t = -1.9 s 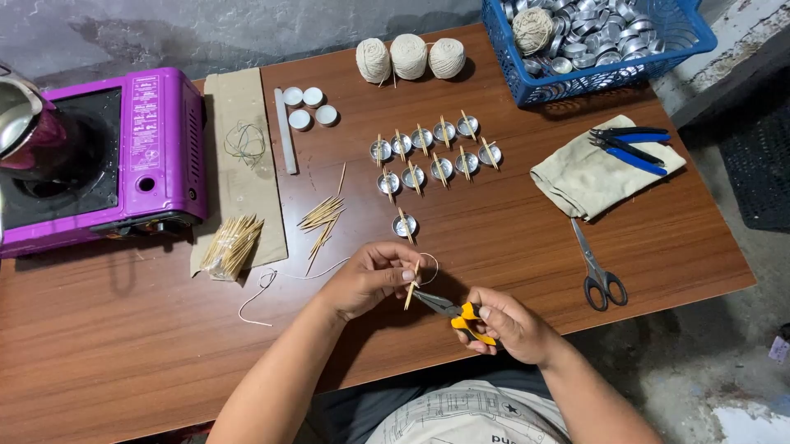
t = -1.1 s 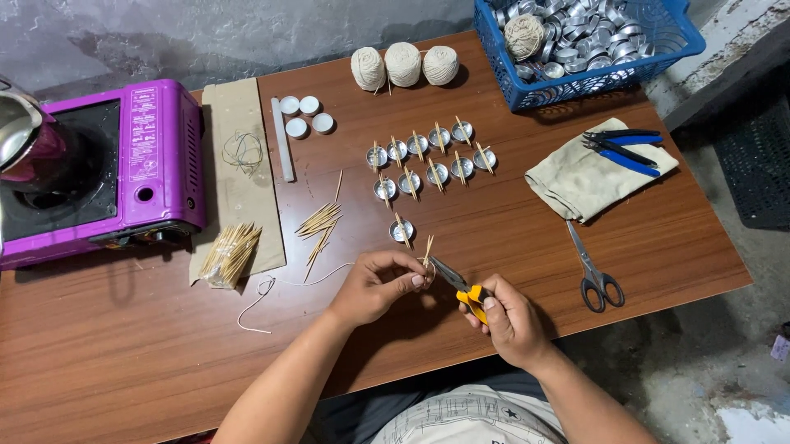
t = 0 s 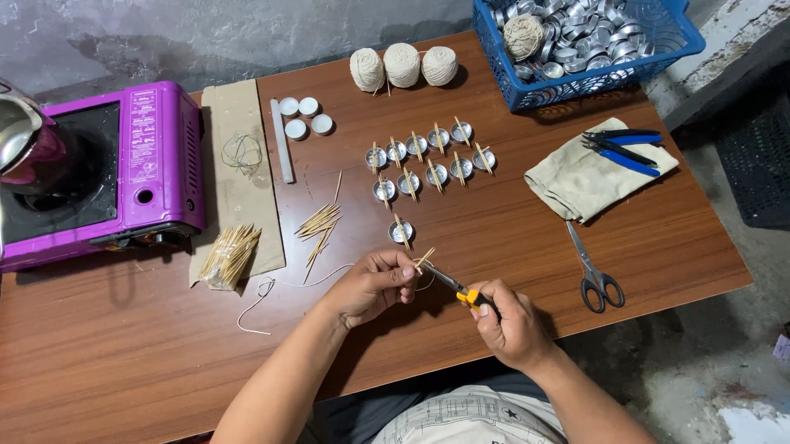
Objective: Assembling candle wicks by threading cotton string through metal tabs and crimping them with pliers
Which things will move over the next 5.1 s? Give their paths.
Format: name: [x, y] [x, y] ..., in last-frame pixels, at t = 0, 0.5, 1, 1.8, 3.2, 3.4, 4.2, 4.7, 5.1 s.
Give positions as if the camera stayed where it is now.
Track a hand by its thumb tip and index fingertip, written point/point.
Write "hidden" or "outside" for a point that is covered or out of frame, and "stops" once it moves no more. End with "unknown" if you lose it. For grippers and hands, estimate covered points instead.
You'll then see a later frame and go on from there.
yellow-handled needle-nose pliers: [464, 292] [458, 311] [456, 312] [462, 290] [438, 316] [433, 313] [447, 304] [441, 305] [493, 240]
toothpick pair holding a wick: [422, 260] [420, 275] [409, 284] [424, 252] [406, 273] [407, 262] [416, 261] [405, 253] [406, 247]
left hand: [414, 274]/[409, 279] [416, 278]/[421, 271] [412, 272]/[426, 263] [405, 266]/[413, 264] [390, 276]/[419, 259] [407, 274]/[413, 250] [412, 274]/[415, 258] [405, 260]/[406, 254] [415, 256]/[409, 245]
right hand: [482, 308]/[472, 299] [472, 307]/[453, 314] [474, 313]/[462, 325] [479, 298]/[467, 304] [454, 315]/[443, 339] [447, 306]/[436, 328] [464, 306]/[448, 315] [464, 306]/[434, 311] [495, 264]/[507, 259]

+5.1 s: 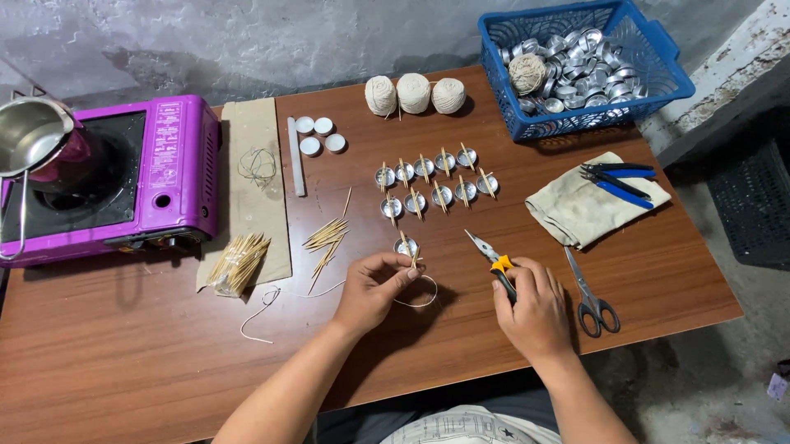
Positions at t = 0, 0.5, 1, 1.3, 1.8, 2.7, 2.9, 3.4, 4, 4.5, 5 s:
toothpick pair holding a wick: [413, 261] [427, 269] [455, 296] [456, 299] [451, 311] [439, 310] [448, 301] [446, 305] [437, 285] stops
length of white cotton string: [328, 290] [336, 287] [349, 278] [351, 277] [350, 277] [349, 279] [347, 279] [344, 280] stops
left hand: [421, 270]/[416, 259] [431, 278]/[428, 268] [457, 312]/[459, 303] [452, 310]/[453, 305] [441, 318]/[446, 315] [428, 315]/[434, 313] [439, 311]/[443, 302] [440, 321]/[441, 326] [429, 298]/[430, 302] [428, 295]/[428, 299] [426, 292]/[426, 295]
right hand: [496, 283]/[508, 278] [490, 291]/[509, 275] [461, 301]/[461, 295] [461, 300]/[461, 302] [450, 305]/[445, 305] [454, 314]/[446, 309] [460, 304]/[456, 293] [456, 293]/[454, 298] [511, 226]/[506, 219] [547, 82]/[546, 77] [551, 67]/[556, 66]

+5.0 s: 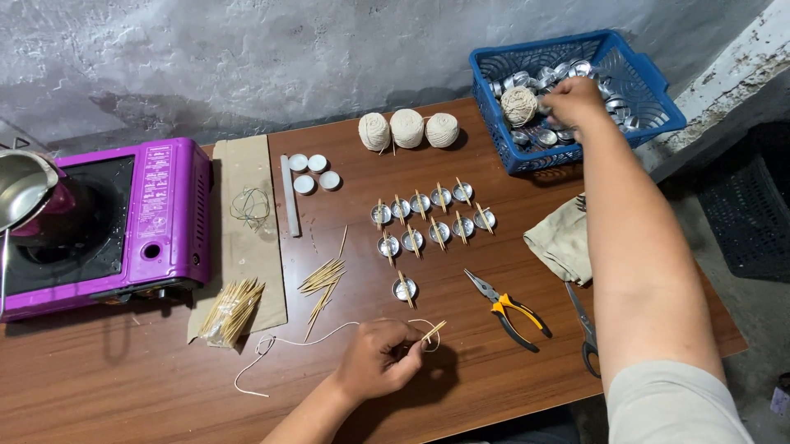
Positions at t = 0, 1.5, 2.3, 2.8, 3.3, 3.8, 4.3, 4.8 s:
toothpick pair holding a wick: [432, 332] [403, 306] [402, 294] [416, 307] [422, 310] [425, 308] [418, 308] [428, 310]
empty aluminium tealight cup: [546, 104] [432, 280] stops
length of white cotton string: [336, 331] [320, 348] [322, 344] [322, 345] [324, 343] [330, 337] stops
left hand: [426, 343]/[426, 345] [402, 316]/[404, 319] [406, 308]/[413, 309] [421, 324]/[426, 321] [426, 328]/[430, 332] [425, 323]/[430, 326] [420, 319]/[420, 323] [416, 326]/[412, 332]
right hand: [542, 100]/[547, 99] [436, 296]/[437, 286] [430, 299]/[421, 289] [410, 318]/[405, 319] [421, 310]/[418, 309] [428, 305]/[424, 306] [420, 317]/[419, 305] [418, 319]/[418, 321]

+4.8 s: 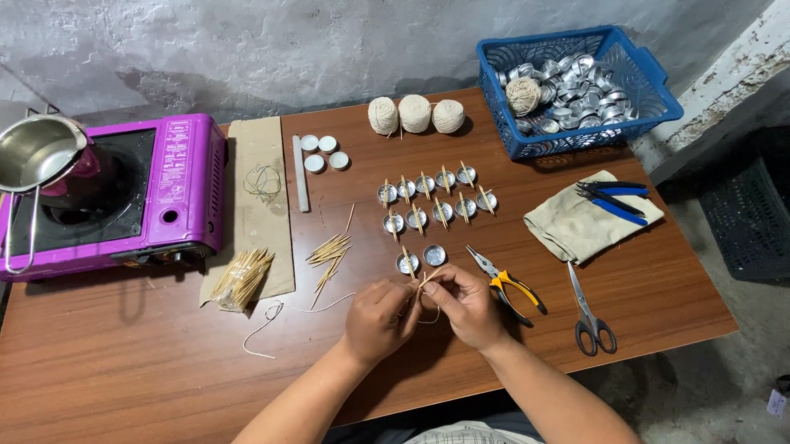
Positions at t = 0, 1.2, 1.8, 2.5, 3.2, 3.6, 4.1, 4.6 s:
toothpick pair holding a wick: [431, 277] [431, 278] [429, 277] [433, 274] [435, 255] stops
left hand: [419, 293]/[415, 298] [419, 294]/[416, 297] [420, 292]/[416, 296] [440, 297]/[439, 288] [421, 290]/[423, 281] [418, 288]/[421, 281] [416, 284]/[417, 279] [419, 293]/[419, 282]
right hand: [421, 284]/[421, 287] [425, 281]/[428, 288] [426, 280]/[427, 289] [432, 273]/[430, 280] [441, 270]/[445, 259] [439, 266]/[446, 258] [442, 266]/[449, 261] [437, 316]/[430, 311]

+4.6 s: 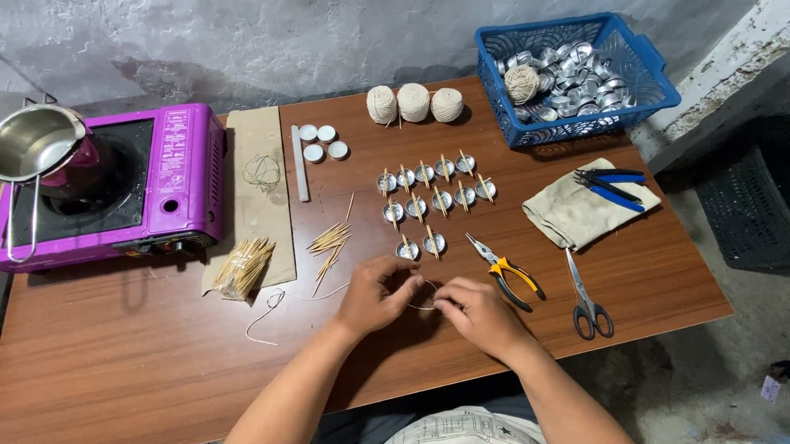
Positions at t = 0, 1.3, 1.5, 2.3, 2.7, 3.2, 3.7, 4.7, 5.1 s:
length of white cotton string: [333, 291] [336, 291] [337, 290] [337, 290] [332, 294] [336, 292] [342, 288] [351, 285] [348, 284]
thin curled wire strand: hidden [436, 275] [434, 275] [430, 283] [420, 271] [435, 282] [451, 294] [456, 316] [452, 327]
left hand: [421, 280]/[421, 268] [429, 285]/[429, 284] [427, 282]/[426, 282] [421, 273]/[421, 270] [410, 264]/[411, 264] [417, 285]/[418, 282] [430, 309]/[431, 301] [451, 307]/[454, 305] [452, 309]/[450, 304]
right hand: [439, 302]/[432, 298] [454, 281]/[442, 274] [430, 299]/[431, 278] [442, 292]/[438, 292] [474, 277]/[471, 273] [501, 275]/[489, 276] [502, 276]/[494, 274] [471, 291]/[465, 283] [471, 290]/[465, 287]

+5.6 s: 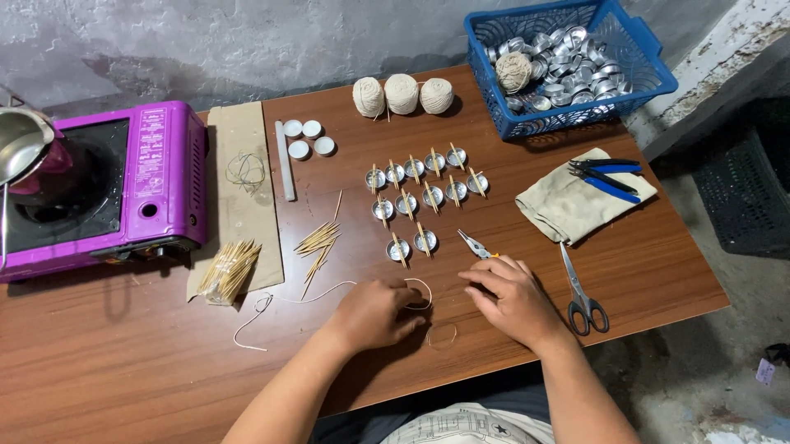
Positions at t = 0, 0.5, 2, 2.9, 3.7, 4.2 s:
black-handled scissors: [580, 296] [580, 296] [580, 296] [586, 299] [455, 333] [453, 332]
left hand: [417, 322]/[420, 303] [412, 309]/[406, 303] [422, 287]/[421, 286] [409, 284]/[413, 283] [411, 285]/[412, 284] [415, 291]/[414, 281]
right hand: [467, 289]/[464, 281] [517, 260]/[512, 253] [422, 294]/[422, 290] [594, 327]/[601, 293] [473, 352]/[445, 355] [463, 354]/[440, 349]

